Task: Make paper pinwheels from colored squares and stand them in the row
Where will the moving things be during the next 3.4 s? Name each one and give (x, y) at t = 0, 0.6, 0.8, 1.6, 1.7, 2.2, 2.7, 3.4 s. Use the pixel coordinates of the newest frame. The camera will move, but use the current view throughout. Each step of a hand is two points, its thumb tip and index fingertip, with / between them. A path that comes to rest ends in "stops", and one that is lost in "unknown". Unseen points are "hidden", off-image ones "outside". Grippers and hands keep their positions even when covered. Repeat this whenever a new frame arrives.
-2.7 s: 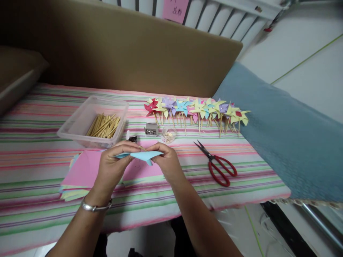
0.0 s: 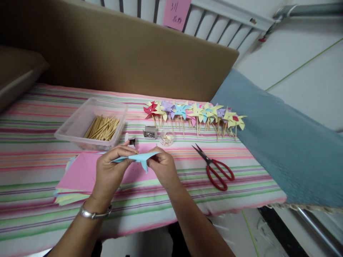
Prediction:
light blue paper pinwheel on a wooden stick: (138, 158) (138, 157) (138, 156) (124, 144) (124, 144) (125, 144) (130, 140) (135, 141)
left hand: (136, 156)/(136, 157) (136, 155)/(135, 156) (137, 154)/(136, 156) (126, 145)/(120, 143) (125, 145)/(120, 141) (125, 146)/(120, 144) (125, 144)/(121, 136) (120, 146)/(122, 136)
right hand: (144, 159)/(146, 160) (142, 158)/(144, 159) (142, 159)/(144, 159) (158, 158)/(154, 159) (156, 159)/(153, 160) (148, 163)/(145, 164) (150, 160)/(148, 160) (155, 160)/(153, 160)

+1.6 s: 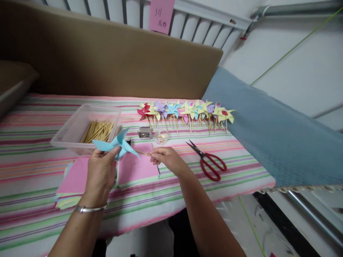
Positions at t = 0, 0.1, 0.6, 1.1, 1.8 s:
light blue paper pinwheel on a wooden stick: (119, 145) (119, 145) (120, 146) (124, 142) (129, 141)
right hand: (152, 155)/(148, 157) (151, 157)/(148, 158) (144, 161)/(141, 162) (145, 159)/(144, 159) (149, 158)/(148, 158)

